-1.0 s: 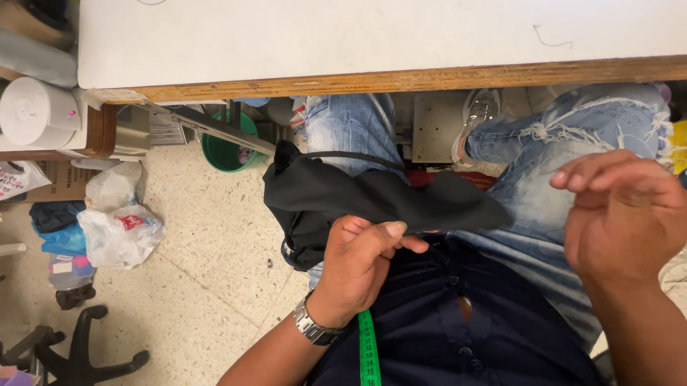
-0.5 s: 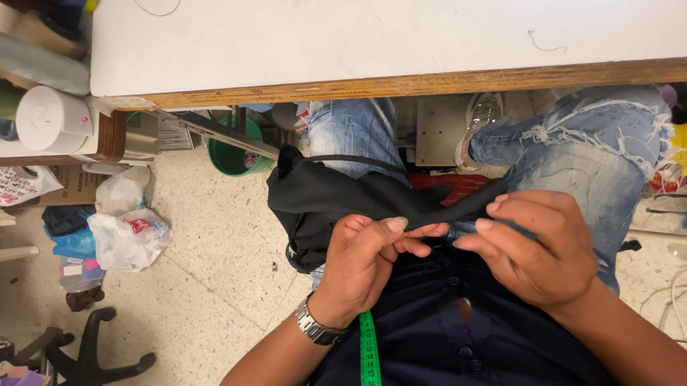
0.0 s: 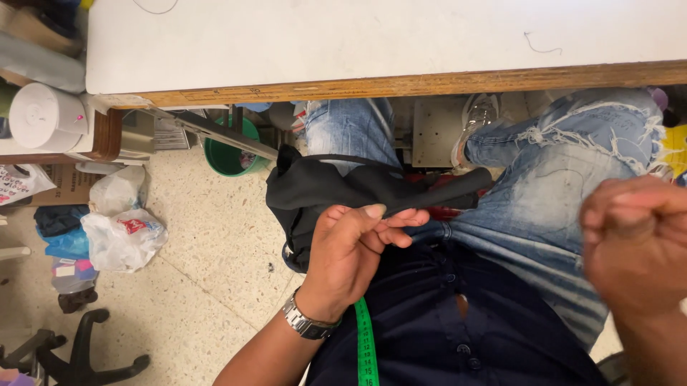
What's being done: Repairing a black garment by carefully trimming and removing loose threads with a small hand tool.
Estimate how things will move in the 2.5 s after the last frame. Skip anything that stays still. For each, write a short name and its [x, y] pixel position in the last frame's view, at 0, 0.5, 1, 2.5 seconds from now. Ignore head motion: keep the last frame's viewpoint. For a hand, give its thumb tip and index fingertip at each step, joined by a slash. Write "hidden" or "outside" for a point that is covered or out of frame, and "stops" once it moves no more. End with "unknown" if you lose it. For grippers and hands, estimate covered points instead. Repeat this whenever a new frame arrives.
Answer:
black garment: [354, 193] [354, 195] [352, 196] [424, 234]
left hand: [382, 213]/[377, 254] [392, 216]/[379, 258] [410, 214]/[422, 246] [330, 252]/[324, 257]
right hand: [611, 198]/[606, 206] [452, 221]/[457, 207] [579, 205]/[577, 201] unknown

